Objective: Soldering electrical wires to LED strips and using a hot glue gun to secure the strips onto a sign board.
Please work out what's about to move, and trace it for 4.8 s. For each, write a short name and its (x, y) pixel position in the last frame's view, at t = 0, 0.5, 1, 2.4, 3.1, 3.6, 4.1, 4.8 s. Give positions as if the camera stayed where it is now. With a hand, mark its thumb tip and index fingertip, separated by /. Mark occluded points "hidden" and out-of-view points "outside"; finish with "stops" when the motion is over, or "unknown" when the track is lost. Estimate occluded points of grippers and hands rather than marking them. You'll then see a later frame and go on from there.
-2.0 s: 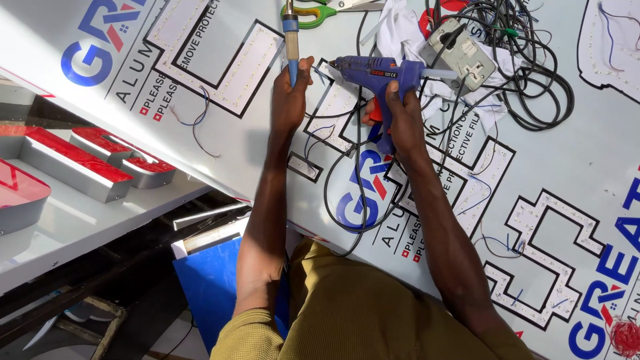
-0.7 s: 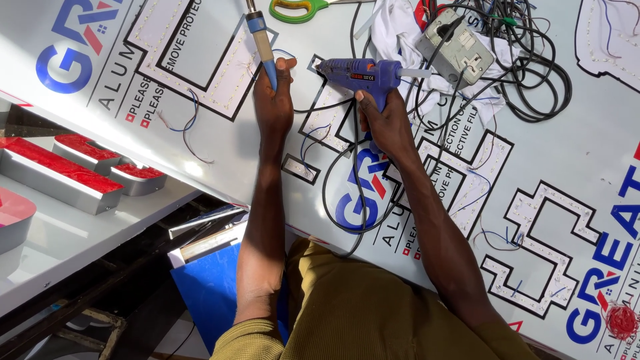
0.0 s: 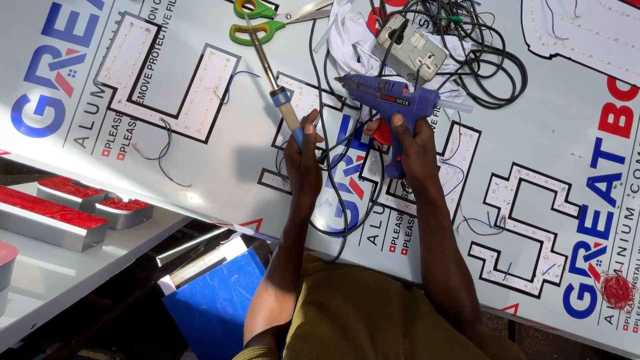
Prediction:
soldering iron with blue and beige handle: (282, 100) (336, 96) (297, 135) (279, 154) (283, 148) (276, 155) (276, 156) (266, 173)
purple hot glue gun: (392, 101) (445, 112) (387, 123) (366, 112) (353, 110) (348, 108) (349, 112) (353, 144)
left hand: (308, 127)/(321, 121) (365, 114)/(369, 101) (330, 149)/(346, 141) (317, 168)/(333, 177) (320, 165)/(333, 173) (313, 167)/(329, 177) (314, 167)/(330, 179) (310, 180)/(322, 184)
right hand: (394, 113)/(382, 110) (444, 130)/(427, 122) (395, 134)/(385, 138) (369, 125)/(362, 122) (351, 126)/(358, 127) (351, 122)/(349, 115) (347, 125)/(351, 124) (354, 160)/(353, 157)

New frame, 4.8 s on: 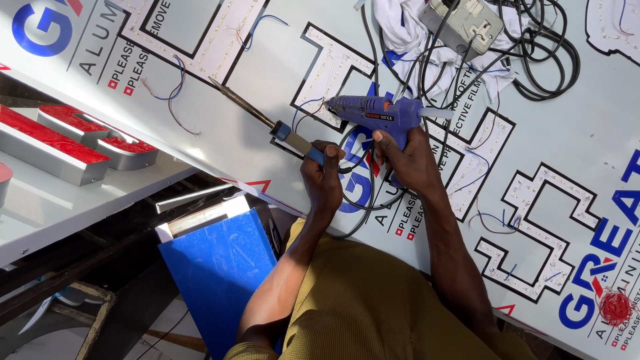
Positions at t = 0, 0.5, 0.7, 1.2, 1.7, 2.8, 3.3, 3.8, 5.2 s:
soldering iron with blue and beige handle: (282, 131) (283, 131) (282, 130) (283, 130) (286, 129) (276, 130) (280, 129) (279, 128) (247, 65)
purple hot glue gun: (380, 115) (378, 116) (378, 113) (379, 116) (377, 114) (380, 104) (365, 103) (361, 97) (433, 102)
left hand: (328, 145)/(340, 153) (329, 146)/(340, 153) (328, 145)/(340, 152) (328, 145)/(340, 153) (331, 144)/(342, 153) (322, 142)/(335, 151) (326, 143)/(338, 150) (326, 143)/(337, 148) (301, 94)/(309, 104)
right hand: (378, 132)/(377, 129) (372, 136)/(378, 139) (372, 132)/(376, 143) (374, 137)/(378, 148) (370, 133)/(376, 147) (374, 126)/(377, 109) (360, 126)/(365, 126) (359, 118)/(364, 113) (432, 127)/(416, 113)

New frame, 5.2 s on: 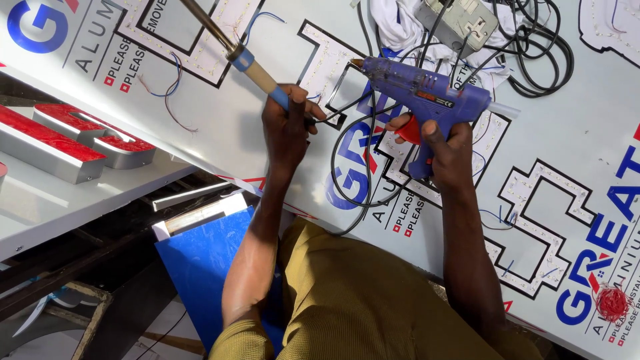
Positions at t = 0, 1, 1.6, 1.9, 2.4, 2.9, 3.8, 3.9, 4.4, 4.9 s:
soldering iron with blue and beige handle: (243, 60) (251, 10) (248, 5) (254, 9) (261, 18) (238, 46) stops
purple hot glue gun: (428, 96) (387, 132) (376, 137) (380, 135) (389, 131) (350, 146) (346, 149) (344, 150) (341, 152) (378, 131)
left hand: (297, 89)/(305, 100) (296, 26)/(299, 36) (299, 29)/(300, 38) (300, 31)/(300, 39) (298, 35)/(301, 44) (283, 71)/(284, 88) stops
right hand: (427, 121)/(411, 108) (379, 151)/(383, 141) (369, 157)/(371, 151) (374, 156)/(377, 144) (381, 153)/(379, 147) (351, 166)/(347, 171) (343, 171)/(340, 162) (342, 172)/(341, 171) (339, 175)/(345, 183) (377, 155)/(367, 141)

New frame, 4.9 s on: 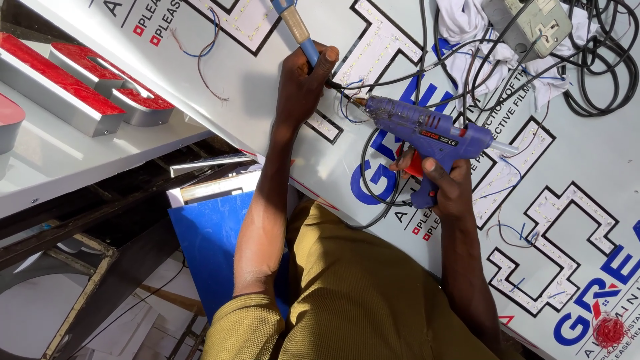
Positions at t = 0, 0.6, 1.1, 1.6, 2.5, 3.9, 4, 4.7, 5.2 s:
soldering iron with blue and beige handle: (291, 17) (333, 19) (368, 25) (366, 29) (397, 58) (419, 123) (421, 129) (385, 102) outside
purple hot glue gun: (428, 133) (436, 161) (434, 171) (437, 173) (495, 170) (505, 183) (507, 182) (520, 193) (493, 139)
left hand: (334, 50)/(333, 67) (362, 64)/(332, 89) (386, 77)/(366, 96) (386, 81)/(388, 101) (418, 106)/(408, 141) (441, 177)/(429, 183) (445, 181)/(432, 187) (426, 148)/(417, 154) (381, 63)/(383, 66)
right hand: (425, 159)/(412, 141) (438, 188)/(420, 161) (435, 197)/(416, 185) (430, 198)/(435, 166) (499, 197)/(473, 182) (483, 209)/(490, 168) (486, 207)/(491, 165) (505, 217)/(495, 177) (464, 161)/(463, 134)

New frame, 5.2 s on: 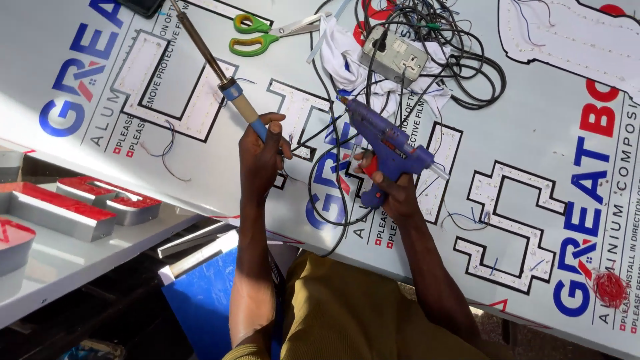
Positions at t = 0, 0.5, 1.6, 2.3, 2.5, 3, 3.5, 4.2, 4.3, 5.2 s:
soldering iron with blue and beige handle: (232, 91) (196, 119) (263, 81) (206, 44) (63, 41) (47, 60) (176, 21) outside outside (118, 109)
purple hot glue gun: (388, 145) (340, 133) (436, 45) (433, 33) (505, 33) (483, 70) (497, 107) (529, 159) (522, 150) (345, 41)
grey power socket box with cable: (394, 57) (394, 57) (391, 58) (405, 32) (467, 15) (441, 62) (440, 97) (461, 138) (456, 130) (317, 50)
left hand: (275, 119)/(284, 120) (245, 126)/(259, 129) (300, 109)/(309, 119) (258, 78)/(263, 84) (113, 41)/(119, 37) (113, 90)/(121, 89) (242, 63)/(239, 67) outside outside (185, 104)/(193, 111)
right hand: (374, 167)/(368, 148) (334, 157)/(324, 142) (404, 81)/(426, 51) (407, 70)/(444, 21) (470, 63)/(519, 15) (437, 100)/(485, 65) (438, 130)/(488, 92) (459, 175)/(515, 139) (455, 167)/(510, 130) (336, 82)/(345, 35)

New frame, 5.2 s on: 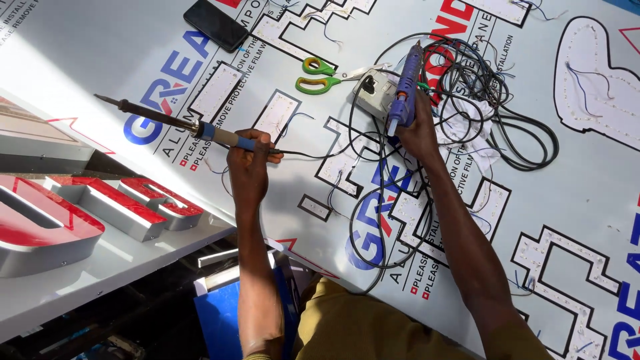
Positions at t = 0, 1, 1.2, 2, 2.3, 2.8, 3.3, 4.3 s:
soldering iron with blue and beige handle: (206, 131) (138, 203) (158, 187) (178, 170) (180, 168) (184, 166) (186, 163) (185, 157)
purple hot glue gun: (406, 90) (395, 115) (352, 123) (257, 128) (256, 131) (253, 133) (258, 133) (261, 137)
left hand: (263, 134)/(265, 139) (199, 170)/(203, 165) (212, 185)/(219, 181) (214, 178)/(224, 177) (215, 176)/(226, 176) (217, 175)/(227, 176) (219, 174)/(229, 177) (215, 170)/(221, 167)
right hand: (392, 126)/(408, 86) (393, 146)/(385, 125) (364, 143)/(350, 127) (257, 135)/(270, 142) (257, 143)/(270, 147) (253, 143)/(267, 144) (259, 143)/(273, 146) (264, 150)/(277, 154)

